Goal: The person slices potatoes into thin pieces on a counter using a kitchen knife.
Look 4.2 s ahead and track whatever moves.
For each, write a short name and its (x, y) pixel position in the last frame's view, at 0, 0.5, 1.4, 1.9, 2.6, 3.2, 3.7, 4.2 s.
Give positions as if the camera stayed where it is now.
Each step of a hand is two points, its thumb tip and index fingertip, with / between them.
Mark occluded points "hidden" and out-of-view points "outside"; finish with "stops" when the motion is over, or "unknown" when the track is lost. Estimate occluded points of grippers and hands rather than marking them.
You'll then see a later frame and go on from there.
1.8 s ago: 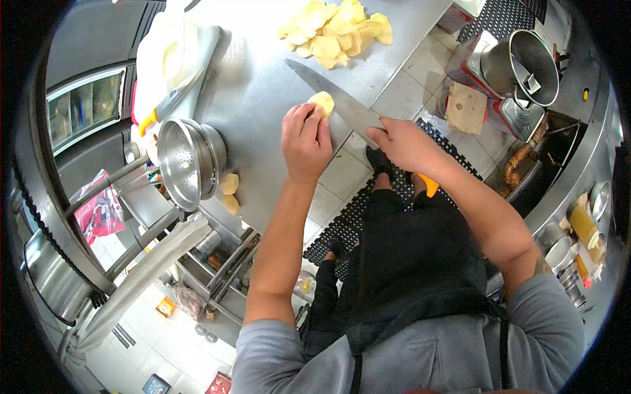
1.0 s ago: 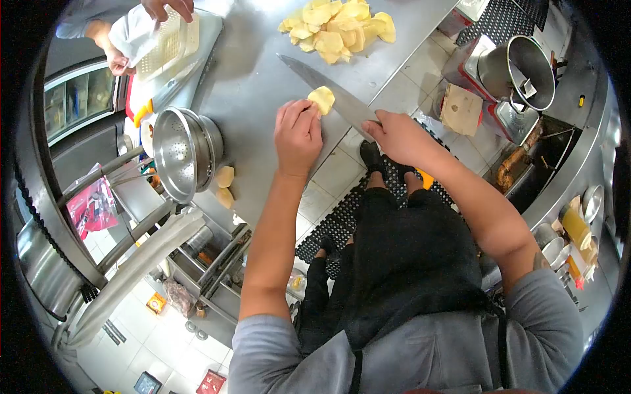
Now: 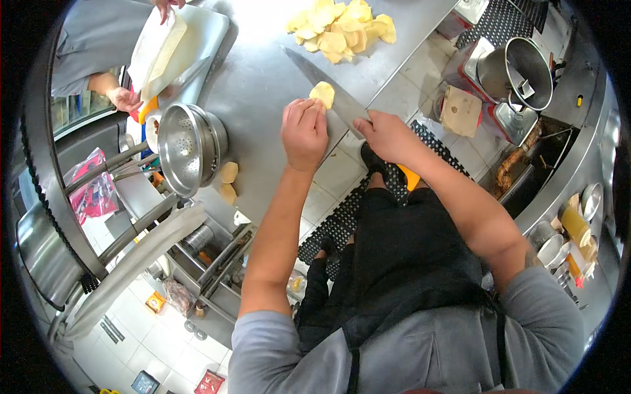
kitchen knife with orange handle: (346, 104) (350, 110) (344, 110) (345, 115) (354, 116) (340, 114) stops
thin yellow potato piece: (321, 96) (323, 97) (320, 98) (318, 98) hidden hidden (310, 103) (306, 105)
left hand: (321, 110)/(320, 103) (317, 114)/(318, 104) (314, 115)/(315, 110) (314, 114)/(315, 109) (313, 116)/(318, 107) (302, 108)/(303, 109) (302, 99)/(303, 98) (304, 99)/(305, 94)
right hand: (356, 122)/(371, 129) (363, 129)/(376, 137) (356, 130)/(372, 135) (357, 131)/(374, 137) (393, 133)/(391, 125) (372, 123)/(373, 119) (369, 122)/(368, 117) (354, 126)/(367, 118)

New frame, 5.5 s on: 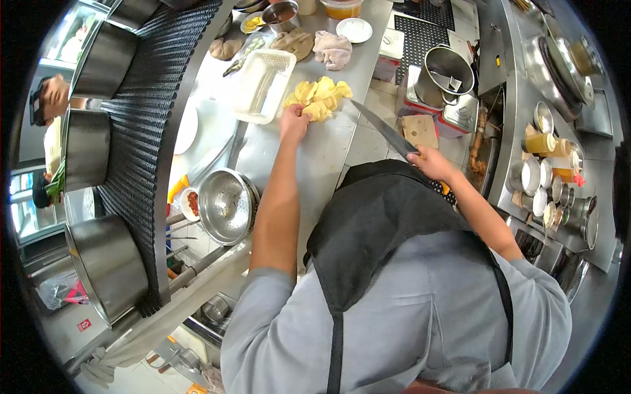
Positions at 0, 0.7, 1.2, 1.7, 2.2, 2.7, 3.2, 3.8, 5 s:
kitchen knife with orange handle: (396, 141) (414, 138) (422, 121) (425, 133) (434, 138) (442, 137) (389, 138) (344, 147) (320, 144)
peeled potato chunk: (265, 242) (265, 242) (265, 242) (264, 240) (317, 158) (319, 151) stops
left hand: (309, 112)/(304, 109) (323, 154)/(296, 144) (391, 136)/(377, 121) (268, 240)/(255, 242) (328, 158)/(308, 153) (325, 171)/(295, 155) (330, 161)/(313, 155) (331, 158)/(319, 151) (333, 157)/(319, 149)
right hand: (408, 157)/(415, 157) (423, 154)/(431, 156) (434, 136)/(440, 135) (437, 143)/(440, 143) (444, 149)/(450, 150) (453, 152)/(459, 154) (409, 148)/(412, 143) (374, 157)/(369, 151) (344, 152)/(344, 150)

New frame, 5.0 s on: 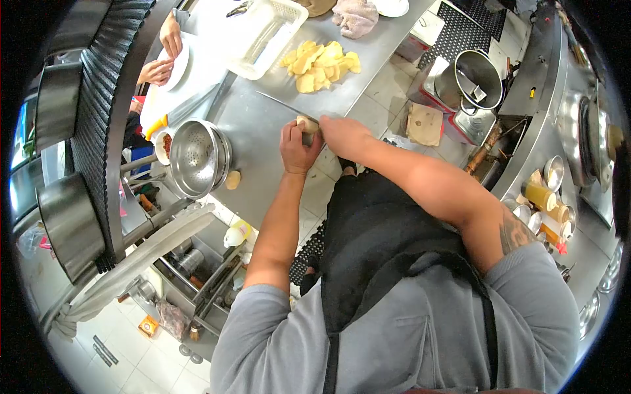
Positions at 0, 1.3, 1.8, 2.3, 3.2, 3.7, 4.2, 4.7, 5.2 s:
kitchen knife with orange handle: (306, 116) (404, 115) (421, 137) (412, 137) (403, 126) (396, 124) (399, 114) (369, 118) (331, 117)
left hand: (317, 133)/(304, 122) (314, 103)/(313, 98) (332, 78)/(332, 53) (319, 51)/(316, 42) (299, 102)/(292, 99) (304, 127)/(300, 108) (315, 126)/(293, 104) (312, 130)/(289, 112) (310, 121)/(302, 109)
right hand: (330, 132)/(331, 129) (410, 141)/(419, 141) (418, 166)/(425, 168) (412, 163)/(420, 166) (406, 151)/(415, 151) (404, 148)/(414, 147) (414, 138)/(421, 135) (392, 136)/(397, 132) (364, 136)/(363, 127)

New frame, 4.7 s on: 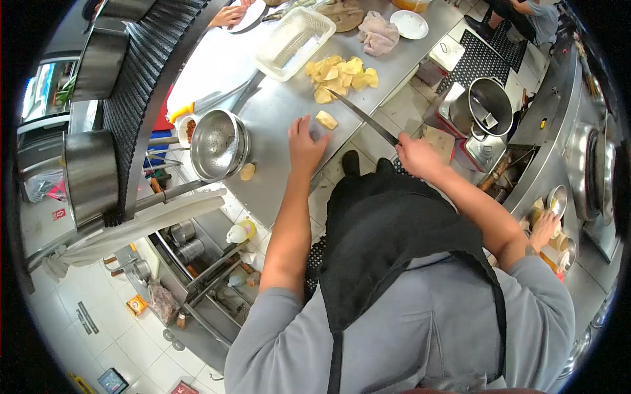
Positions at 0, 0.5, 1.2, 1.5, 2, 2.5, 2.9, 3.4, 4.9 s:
kitchen knife with orange handle: (380, 129) (346, 124) (349, 124) (338, 117) (321, 110) (332, 116) (328, 114) stops
right hand: (399, 148)/(405, 145) (374, 144)/(373, 136) (380, 143)/(379, 139) (359, 131)/(361, 129) (342, 122)/(342, 119) (353, 129)/(354, 125) (350, 126)/(351, 123) (350, 125)/(351, 122) (345, 127)/(348, 123)

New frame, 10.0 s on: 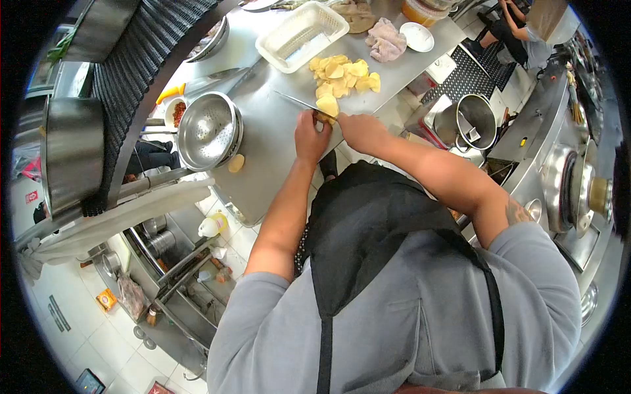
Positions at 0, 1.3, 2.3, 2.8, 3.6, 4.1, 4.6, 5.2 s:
kitchen knife with orange handle: (325, 114) (330, 116) (332, 118) (331, 115) (352, 108) (351, 108) (341, 117) (335, 118)
peeled potato chunk: (323, 118) (325, 119) (326, 120) (328, 121) (330, 114) (332, 108) (322, 120) (323, 120)
left hand: (327, 121)/(317, 116) (327, 125)/(319, 115) (327, 121)/(319, 117) (326, 123)/(319, 116) (343, 124)/(340, 107) (328, 120)/(325, 98) (327, 125)/(318, 109) (320, 121)/(318, 113)
right hand: (348, 127)/(348, 125) (353, 132)/(352, 123) (353, 131)/(353, 127) (354, 128)/(353, 123) (367, 121)/(370, 110) (366, 121)/(371, 114) (358, 136)/(363, 131) (355, 135)/(355, 131)

